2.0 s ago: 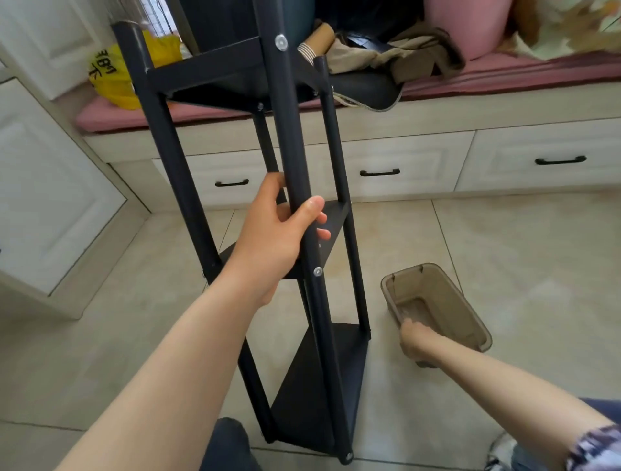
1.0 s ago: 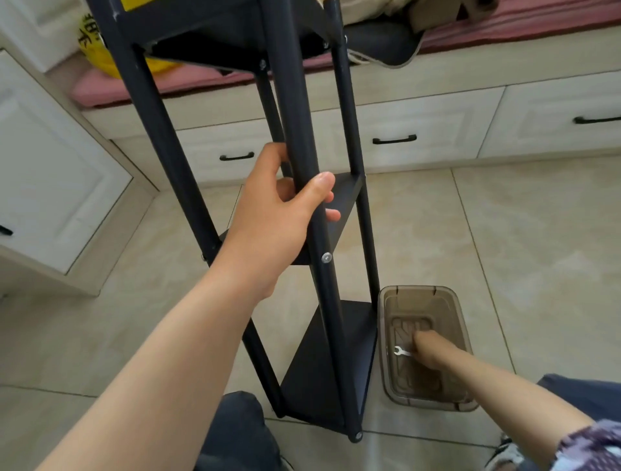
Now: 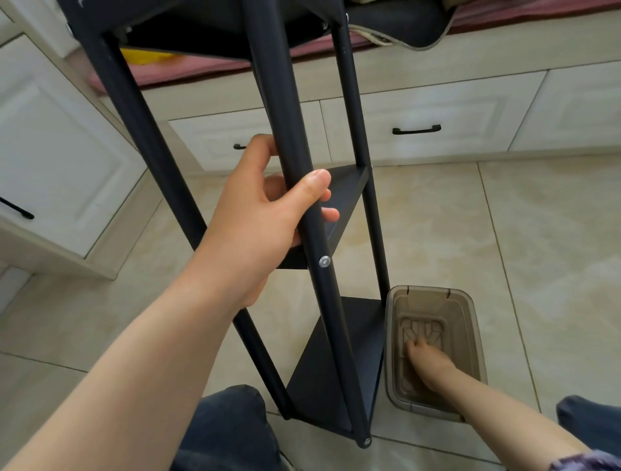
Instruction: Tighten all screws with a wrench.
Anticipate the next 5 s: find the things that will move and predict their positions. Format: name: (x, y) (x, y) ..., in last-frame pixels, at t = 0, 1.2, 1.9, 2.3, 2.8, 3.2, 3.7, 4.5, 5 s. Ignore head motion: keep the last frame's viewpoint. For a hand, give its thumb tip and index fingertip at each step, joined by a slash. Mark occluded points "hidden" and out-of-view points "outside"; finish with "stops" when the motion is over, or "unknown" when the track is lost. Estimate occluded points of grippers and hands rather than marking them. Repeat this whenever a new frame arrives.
black three-tier shelf rack: (303, 223) (267, 225) (238, 246) (222, 256) (225, 263) (235, 260) (225, 266) (202, 278) (214, 268)
small silver wrench: hidden (355, 137) (212, 108) (196, 107) (168, 101) (167, 77) (148, 89) (123, 92) (128, 91)
left hand: (324, 167)/(310, 153) (290, 145)/(288, 151) (177, 172)/(213, 192) (140, 188)/(182, 185) (141, 187)/(179, 190) (152, 184)/(184, 183) (138, 196)/(172, 190) (109, 211)/(149, 204) (117, 216)/(147, 204)
right hand: (417, 362)/(411, 345) (355, 145)/(360, 166) (207, 124)/(208, 134) (186, 126)/(185, 142) (174, 140)/(173, 152) (167, 110)/(163, 124) (134, 102)/(141, 120) (120, 113)/(119, 123) (124, 112)/(134, 151)

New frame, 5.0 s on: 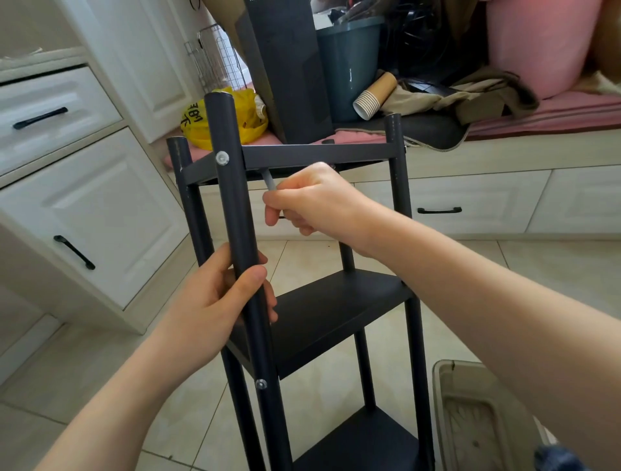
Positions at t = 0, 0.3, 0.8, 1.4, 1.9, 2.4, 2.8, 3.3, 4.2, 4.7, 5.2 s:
small silver wrench: (270, 183) (268, 181) (256, 183) (258, 185) (259, 187) (270, 184) (267, 182) (261, 178) (287, 180) (274, 178) (266, 176)
left hand: (259, 269)/(265, 261) (265, 268)/(269, 261) (265, 270)/(268, 261) (263, 272)/(266, 263) (254, 269)/(259, 265) (262, 270)/(269, 265) (260, 265)/(264, 266) (262, 270)/(266, 268) (270, 268)/(277, 271) stops
right hand: (263, 195)/(268, 222) (262, 195)/(260, 212) (255, 192)/(254, 211) (243, 191)/(237, 204) (252, 202)/(254, 224) (263, 198)/(264, 219) (260, 194)/(259, 211) (261, 186)/(258, 207) (280, 195)/(282, 213) (266, 190)/(264, 207) (261, 184)/(255, 204)

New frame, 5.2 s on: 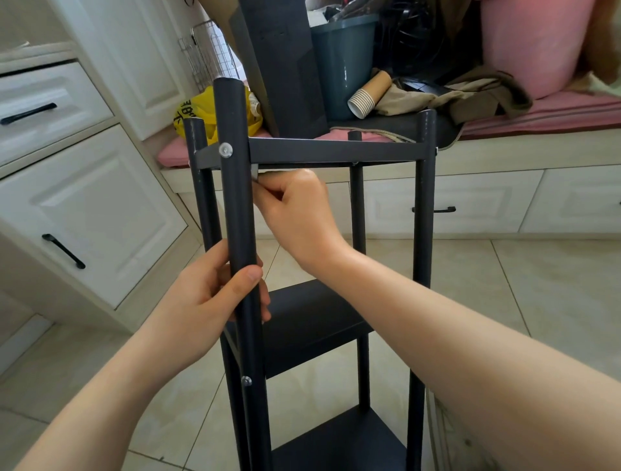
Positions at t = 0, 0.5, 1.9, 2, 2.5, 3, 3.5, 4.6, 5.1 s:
black three-tier shelf rack: (312, 322) (311, 323) (322, 321) (322, 321) (321, 322) (328, 318) (326, 319) (314, 305) (324, 304)
small silver wrench: (255, 174) (256, 173) (269, 174) (266, 172) (281, 180) (295, 188) (405, 204) (400, 185) (383, 192)
left hand: (255, 265)/(264, 272) (255, 267)/(264, 273) (269, 264)/(273, 272) (269, 264)/(273, 270) (265, 265)/(272, 270) (276, 259)/(277, 266) (292, 287)/(282, 262) (209, 242)/(208, 258) (215, 242)/(209, 240)
right hand: (250, 181)/(245, 202) (254, 180)/(249, 204) (263, 183)/(256, 204) (260, 183)/(251, 197) (258, 175)/(249, 189) (286, 201)/(285, 223) (397, 215)/(397, 233) (382, 205)/(388, 228) (361, 214)/(360, 233)

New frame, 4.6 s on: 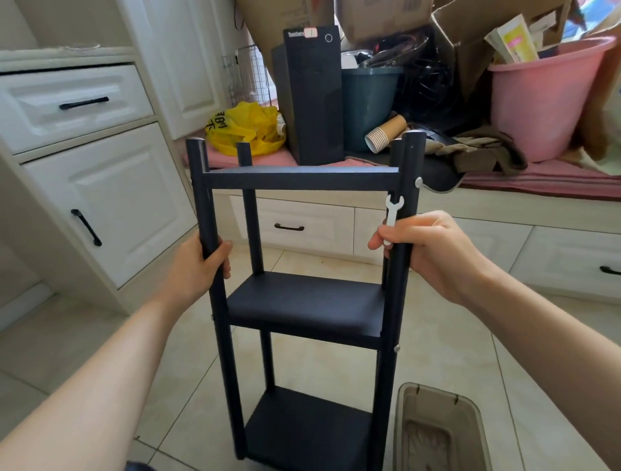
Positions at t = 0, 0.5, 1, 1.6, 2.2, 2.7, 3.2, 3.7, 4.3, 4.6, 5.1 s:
black three-tier shelf rack: (309, 306) (316, 307) (312, 306) (285, 311) (315, 323) (317, 329) (318, 337) (321, 337) (324, 337) (328, 338) (322, 338)
small silver wrench: (391, 219) (377, 223) (341, 220) (292, 212) (330, 205) (320, 210) (316, 200) (316, 199) (311, 194) (313, 196) (318, 199)
left hand: (228, 240)/(225, 253) (232, 241)/(226, 238) (252, 253)/(238, 230) (328, 266)/(334, 272) (320, 263)/(309, 279) (312, 261)/(298, 271) (313, 266)/(301, 278) (309, 260)/(305, 251) (307, 265)/(303, 258) (313, 271)/(307, 264) (308, 269)/(301, 259)
right hand: (375, 233)/(378, 251) (358, 237)/(355, 251) (325, 235)/(318, 250) (276, 228)/(268, 246) (313, 220)/(306, 240) (311, 223)/(310, 245) (312, 207)/(304, 228) (310, 205)/(302, 225) (303, 202)/(307, 223) (298, 198)/(294, 220) (314, 207)/(308, 228)

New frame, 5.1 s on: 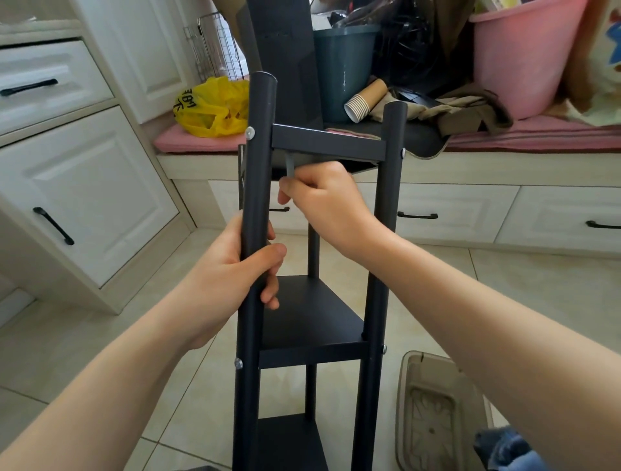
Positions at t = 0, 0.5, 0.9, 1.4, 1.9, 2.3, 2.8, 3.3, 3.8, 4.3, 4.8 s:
black three-tier shelf rack: (306, 318) (306, 318) (310, 318) (315, 317) (324, 320) (324, 319) (321, 320) (318, 322) (317, 324) (321, 319) (301, 308)
small silver wrench: (290, 168) (283, 165) (277, 163) (284, 158) (305, 167) (305, 165) (294, 164) (297, 168) (300, 170) (331, 188) (386, 160)
left hand: (285, 246)/(276, 235) (286, 245)/(282, 232) (289, 246)/(280, 239) (293, 246)/(284, 241) (306, 248)/(298, 241) (307, 250)/(299, 239) (303, 253)/(292, 244) (297, 256)/(287, 240) (305, 249)/(299, 237) (306, 242)/(296, 236) (278, 226)/(269, 230)
right hand: (287, 177)/(282, 201) (278, 173)/(269, 191) (271, 168)/(277, 195) (279, 158)/(284, 178) (302, 175)/(299, 201) (301, 173)/(294, 196) (286, 171)/(298, 192) (276, 174)/(269, 192) (298, 178)/(296, 209) (327, 200)/(326, 221) (378, 173)/(373, 201)

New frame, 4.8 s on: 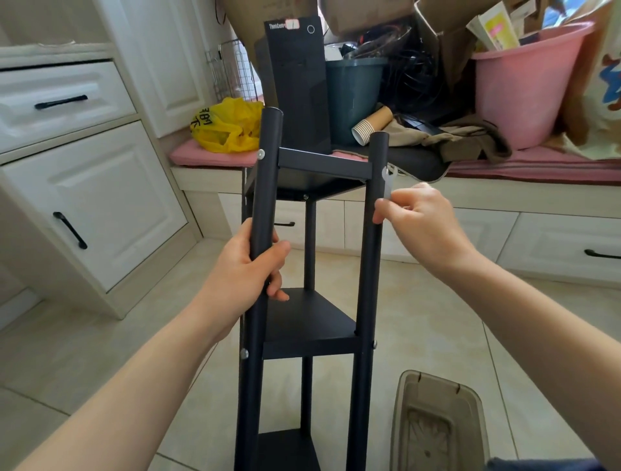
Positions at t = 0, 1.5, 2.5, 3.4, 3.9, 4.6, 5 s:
black three-tier shelf rack: (304, 319) (305, 303) (292, 302) (317, 316) (314, 315) (301, 316) (304, 318)
small silver wrench: (387, 186) (353, 181) (313, 177) (310, 201) (305, 197) (274, 187) (279, 185)
left hand: (286, 241)/(277, 244) (251, 222)/(249, 223) (296, 239)/(299, 243) (307, 242)/(312, 237) (286, 242)/(289, 251) (269, 240)/(266, 262) (272, 243)/(274, 265)
right hand: (380, 198)/(374, 223) (339, 200)/(328, 221) (295, 195)/(286, 214) (301, 214)/(293, 232) (299, 213)/(286, 224) (268, 195)/(269, 214) (269, 193)/(278, 215)

